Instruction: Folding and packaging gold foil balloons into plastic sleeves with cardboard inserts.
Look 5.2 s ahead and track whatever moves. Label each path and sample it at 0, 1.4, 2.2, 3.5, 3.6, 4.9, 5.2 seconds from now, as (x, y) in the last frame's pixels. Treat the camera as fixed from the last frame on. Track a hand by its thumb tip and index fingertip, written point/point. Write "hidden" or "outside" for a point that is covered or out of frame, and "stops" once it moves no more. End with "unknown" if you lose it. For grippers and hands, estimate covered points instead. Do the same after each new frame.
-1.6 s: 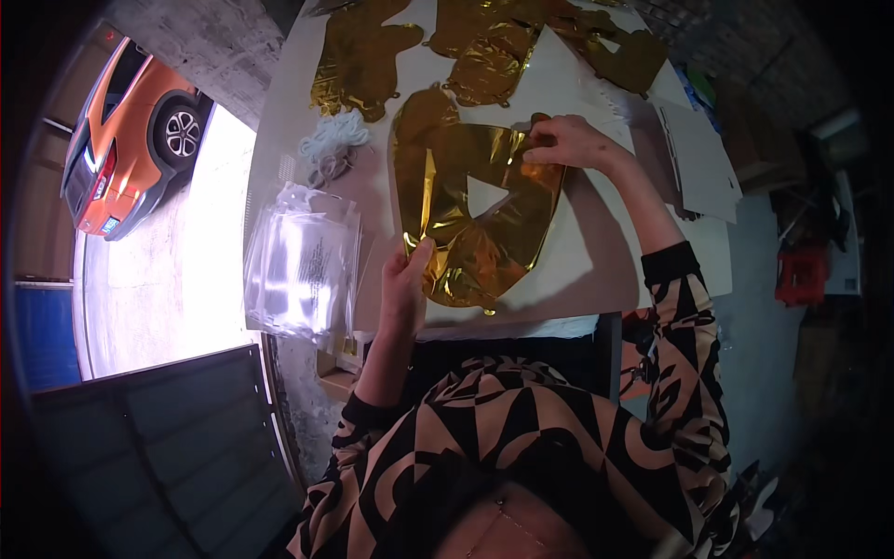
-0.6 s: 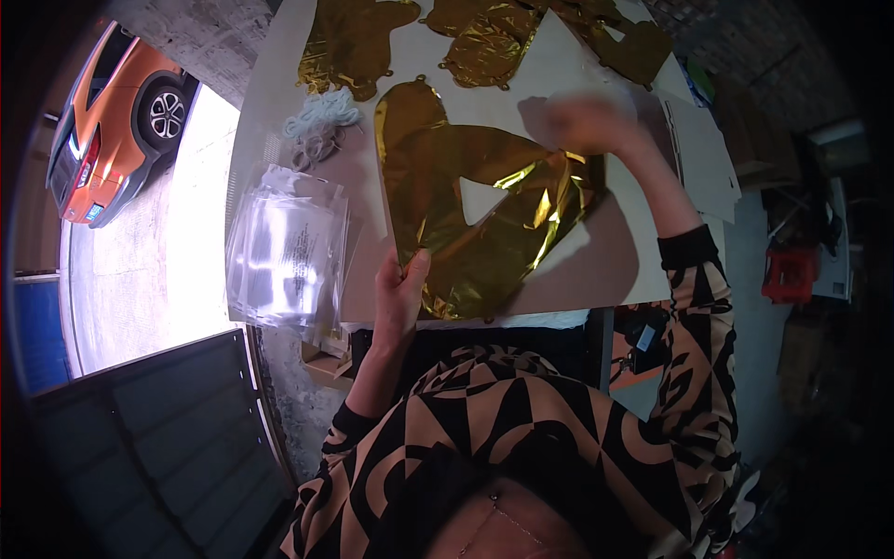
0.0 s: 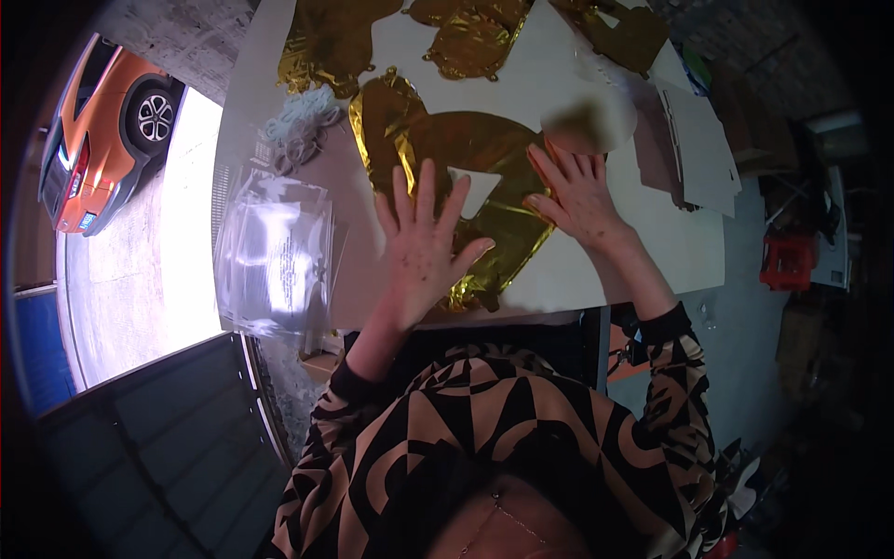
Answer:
gold foil letter A balloon: (482, 212) hidden (479, 207) (489, 268) (484, 271) (481, 268) (478, 266)
narrow gold foil balloon: (478, 38) outside (497, 18) (427, 285) stops
right hand: (534, 196)/(537, 146) (478, 34)/(475, 29) (514, 102)/(514, 86) (460, 346)/(450, 337) (459, 346)/(448, 336) (488, 329)/(472, 314) (488, 327)/(475, 311)

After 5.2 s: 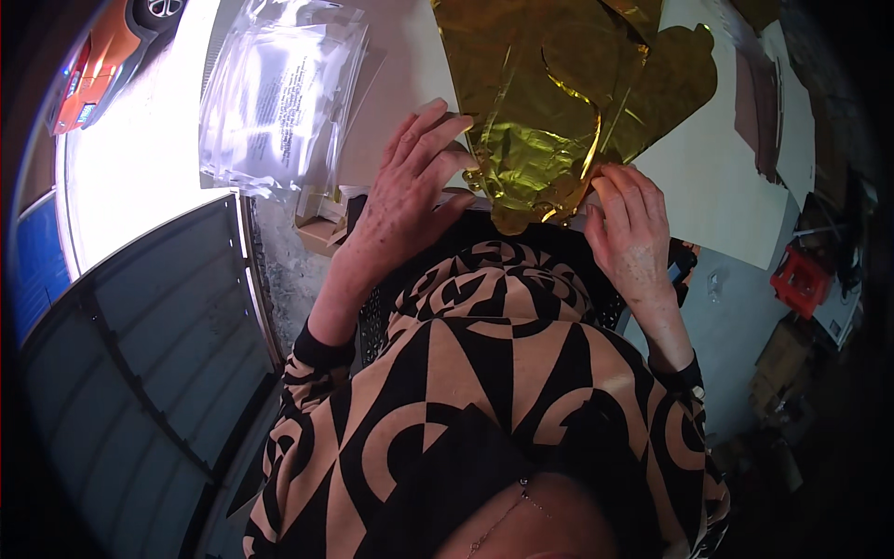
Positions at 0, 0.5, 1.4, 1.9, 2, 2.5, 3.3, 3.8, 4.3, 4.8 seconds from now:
gold foil letter A balloon: (629, 105) (626, 105) (591, 65) (630, 34) (642, 31) (677, 61) (670, 47) (665, 65) (577, 63) (549, 80)
narrow gold foil balloon: (552, 91) (547, 96) (609, 53) (648, 30) (661, 28) (687, 49) (681, 38) (676, 53) (586, 64) (556, 80)
left hand: (463, 193)/(470, 161) (463, 198)/(467, 174) (492, 182)/(501, 160) (569, 145)/(584, 82) (602, 111)/(618, 42) (660, 24)/outside (663, 14)/outside (666, 41)/outside (503, 74)/(512, 24) (483, 103)/(489, 54)
right hand: (602, 209)/(599, 176) (593, 213)/(595, 179) (586, 226)/(581, 158) (643, 226)/(623, 149) (655, 231)/(639, 153) (752, 94)/(762, 59) (734, 64)/(747, 32) (730, 76)/(741, 42) (658, 113)/(667, 76) (618, 129)/(630, 90)

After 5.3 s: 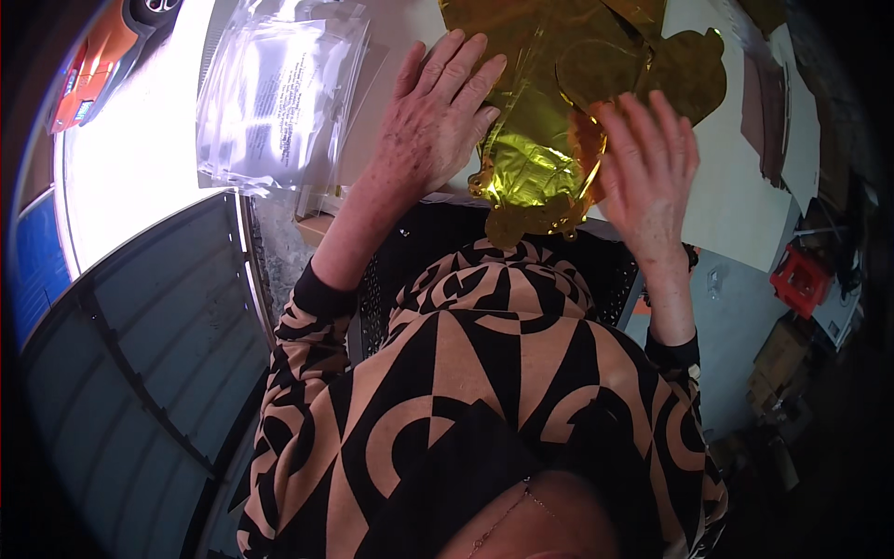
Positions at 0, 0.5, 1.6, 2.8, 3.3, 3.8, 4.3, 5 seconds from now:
gold foil letter A balloon: (559, 84) (548, 87) (668, 69) (645, 65) (652, 72) (686, 60) (684, 59) (718, 71)
narrow gold foil balloon: (563, 84) (553, 87) (704, 58) hidden hidden (705, 53) (701, 54) (731, 65)
right hand: (609, 151)/(617, 105) (545, 217)/(521, 184) (776, 113)/(797, 116) (785, 60)/(796, 69) (786, 60)/(792, 67) unknown

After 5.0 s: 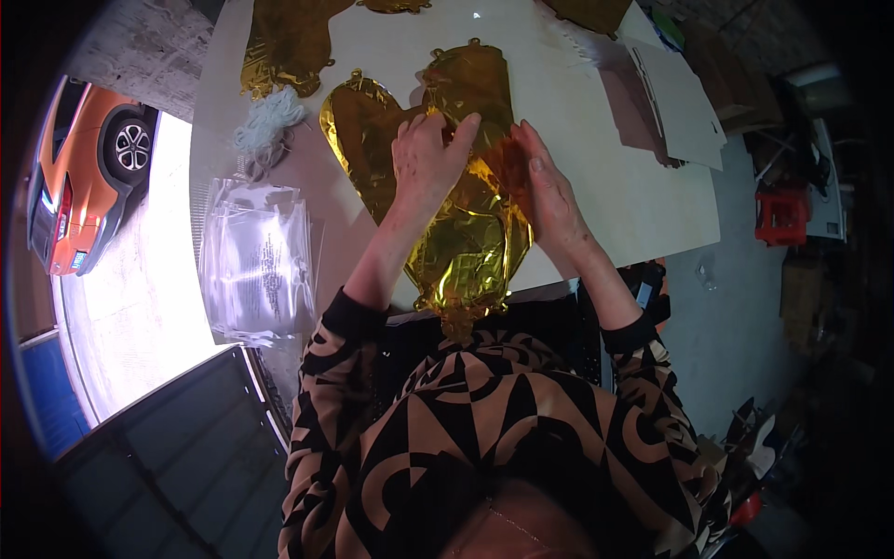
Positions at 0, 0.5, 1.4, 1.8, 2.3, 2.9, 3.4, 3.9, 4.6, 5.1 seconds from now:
gold foil letter A balloon: (458, 196) (467, 182) (459, 171) (465, 164) (454, 189) (436, 198) (417, 208) (405, 235) (414, 241) (423, 235)
narrow gold foil balloon: (468, 182) (478, 172) (470, 159) (475, 155) (466, 184) (447, 186) (433, 198) (430, 226) (433, 230) (436, 233)
left hand: (471, 125)/(447, 136) (467, 105)/(447, 116) (519, 126)/(521, 97) (518, 121)/(522, 90) unknown
right hand: (535, 156)/(523, 124) (517, 185)/(525, 136) (490, 189)/(494, 146) (497, 213)/(497, 163) (499, 322)/(497, 265) (487, 114)/(488, 98) (439, 146)/(433, 123) (429, 174)/(418, 144) unknown

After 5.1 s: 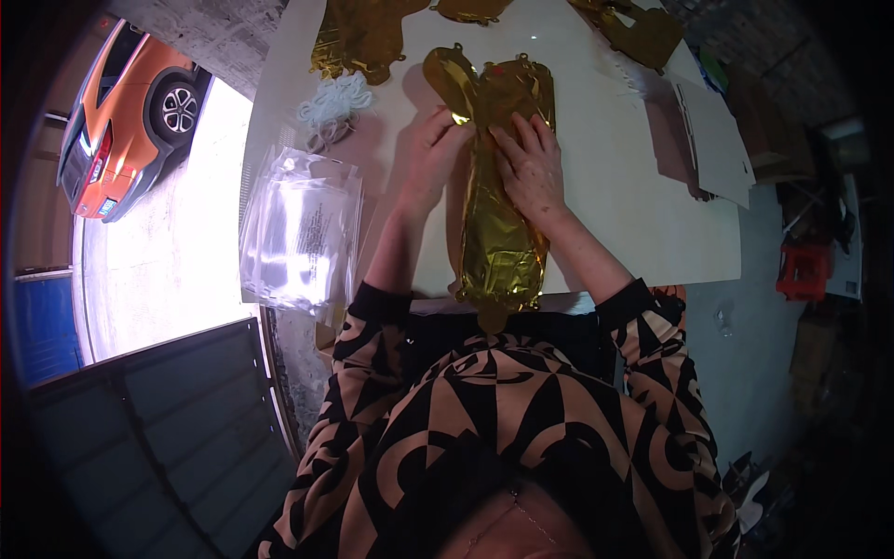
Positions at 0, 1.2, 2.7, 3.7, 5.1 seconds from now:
gold foil letter A balloon: (496, 193) (523, 174) (525, 158) (527, 137) (526, 134)
narrow gold foil balloon: (507, 193) (523, 174) (525, 158) (527, 137) (526, 134)
left hand: (468, 124)/(476, 119) (534, 134)/(527, 99) (549, 131)/(541, 93) (553, 117)/(529, 70) unknown
right hand: (503, 154)/(498, 125) (558, 111)/(580, 92) (559, 74)/(564, 73) (554, 55)/(541, 51) (554, 50)/(537, 35)

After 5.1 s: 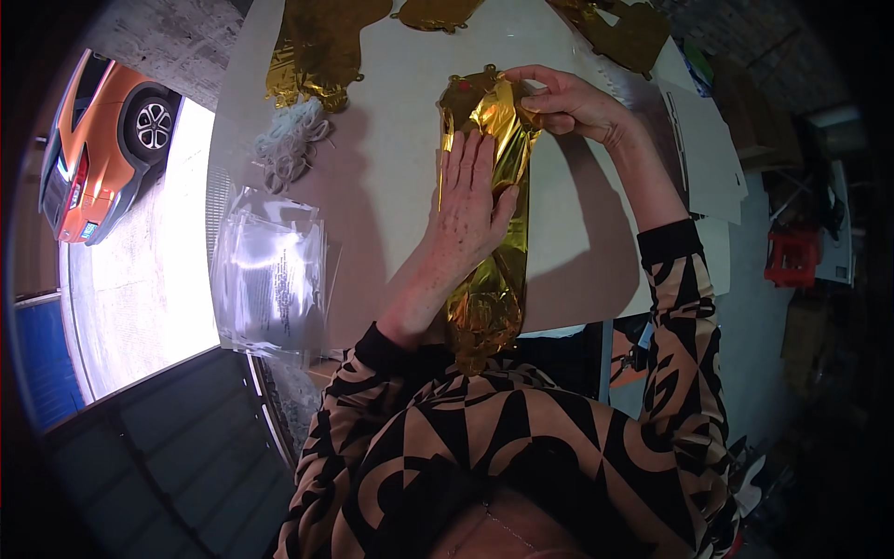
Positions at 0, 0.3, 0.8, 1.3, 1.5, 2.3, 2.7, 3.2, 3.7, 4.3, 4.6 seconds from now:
gold foil letter A balloon: (486, 219) (486, 214) (486, 210) (486, 210) (488, 214) (492, 258) (493, 256) (494, 231) (497, 236) (497, 253) (502, 267)
narrow gold foil balloon: (486, 219) (486, 214) (486, 210) (486, 210) (488, 214) (492, 258) (493, 256) (494, 231) (497, 236) (497, 253) (502, 267)
right hand: (523, 104)/(502, 79) (521, 98)/(496, 70) (498, 94)/(491, 87) (514, 95)/(501, 80) (519, 92)/(504, 78) (508, 191)/(491, 153) (512, 187)/(498, 147) (469, 164)/(442, 130) (468, 120)/(446, 93) (554, 129)/(548, 111) (532, 127)/(528, 115)

